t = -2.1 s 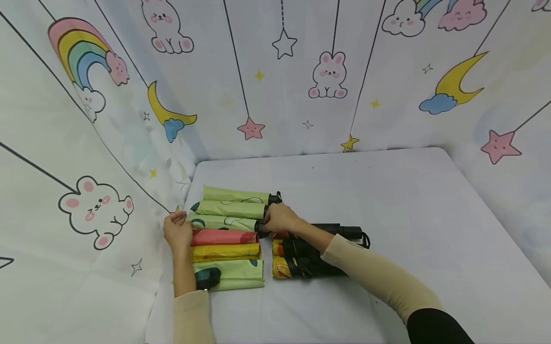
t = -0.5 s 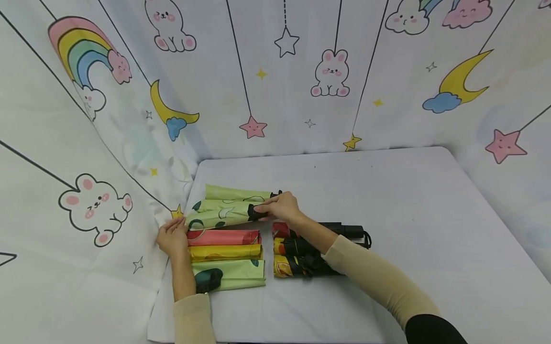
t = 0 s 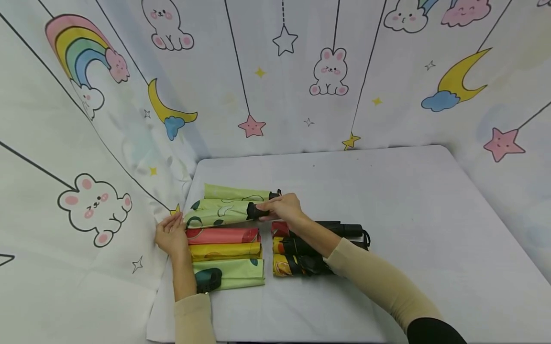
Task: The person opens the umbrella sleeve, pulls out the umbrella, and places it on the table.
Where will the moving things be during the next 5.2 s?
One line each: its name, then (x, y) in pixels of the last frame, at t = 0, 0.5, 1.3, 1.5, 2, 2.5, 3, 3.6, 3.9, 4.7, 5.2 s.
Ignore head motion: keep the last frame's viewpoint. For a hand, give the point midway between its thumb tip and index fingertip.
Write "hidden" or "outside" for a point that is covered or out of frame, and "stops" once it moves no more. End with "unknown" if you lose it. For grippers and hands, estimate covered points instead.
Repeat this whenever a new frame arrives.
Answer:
black and green folded umbrella: (255, 210) (257, 209) (261, 208) (262, 209) (264, 207) (268, 206) (273, 205) (278, 205) (282, 205) (294, 203) (304, 203)
right hand: (259, 206) (264, 205) (271, 202) (274, 202) (281, 201) (290, 200) (300, 198) (310, 197) (317, 197) (333, 196) (345, 198)

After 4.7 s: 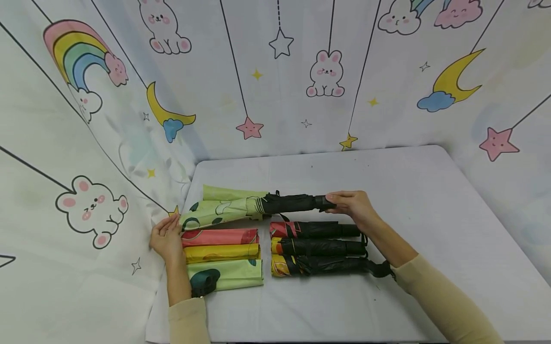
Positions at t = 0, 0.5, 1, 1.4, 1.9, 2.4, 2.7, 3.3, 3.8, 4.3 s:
black and green folded umbrella: (291, 204) (300, 204) (312, 210) (316, 212) stops
left hand: (175, 221) (176, 221) (176, 221) (176, 221) (175, 218) (180, 208) (182, 205) (187, 201) stops
right hand: (330, 197) (341, 199) (355, 202) (358, 207) (353, 214) (328, 207) (301, 203) (274, 203) (268, 213) (269, 219)

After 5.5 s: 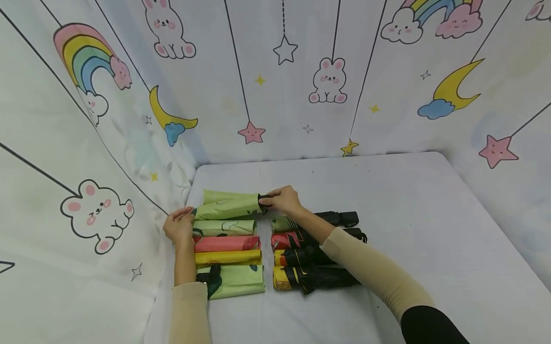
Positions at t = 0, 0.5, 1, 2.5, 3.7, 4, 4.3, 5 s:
black and red folded umbrella: (263, 204) (262, 205) (263, 205) (269, 205) (274, 203) (276, 203) (278, 203) (282, 202)
right hand: (264, 198) (263, 201) (264, 202) (276, 200) (288, 199) (291, 198) (295, 198) (300, 198)

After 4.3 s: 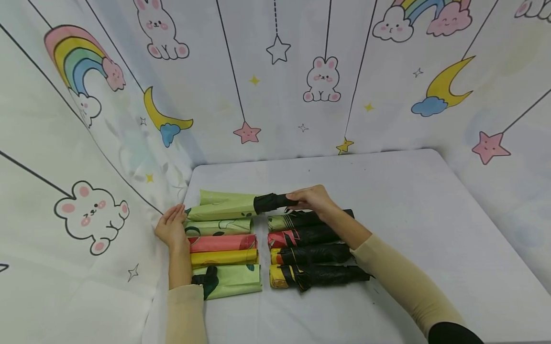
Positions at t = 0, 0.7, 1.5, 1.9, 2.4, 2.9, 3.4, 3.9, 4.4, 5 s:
black and red folded umbrella: (273, 202) (278, 201) (282, 200) (283, 200) (287, 200) (291, 200) (296, 201) (303, 202) (307, 204) (309, 206)
left hand: (180, 209) (182, 208) (184, 207) (182, 208) (181, 209) (180, 210) (177, 211) (175, 212) (175, 213) (183, 198)
right hand: (290, 197) (295, 196) (302, 195) (305, 194) (313, 194) (322, 193) (332, 192) (341, 193) (343, 196) (337, 193)

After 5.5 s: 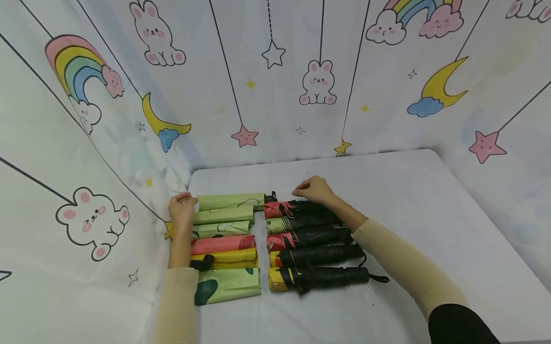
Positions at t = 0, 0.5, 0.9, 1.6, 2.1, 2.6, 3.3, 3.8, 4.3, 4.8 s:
right hand: (297, 192) (278, 194) (272, 196) (271, 201) (268, 198) (263, 191) (265, 188) (268, 186) (272, 187) (278, 185)

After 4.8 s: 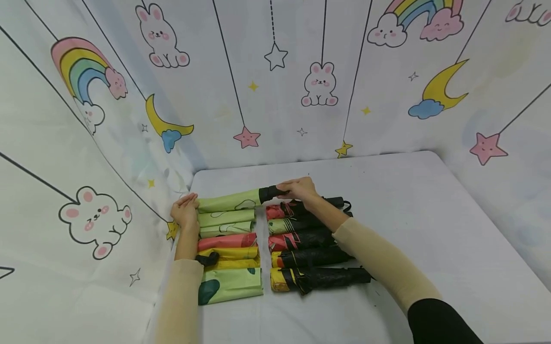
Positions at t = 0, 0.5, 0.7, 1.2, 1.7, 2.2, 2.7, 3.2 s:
black and yellow folded umbrella: (271, 193) (274, 191) (274, 192) (276, 191) (279, 190) (281, 189) (287, 190) (294, 190)
right hand: (280, 186) (287, 184) (289, 184) (293, 183) (297, 182) (305, 180) (316, 179) (328, 178)

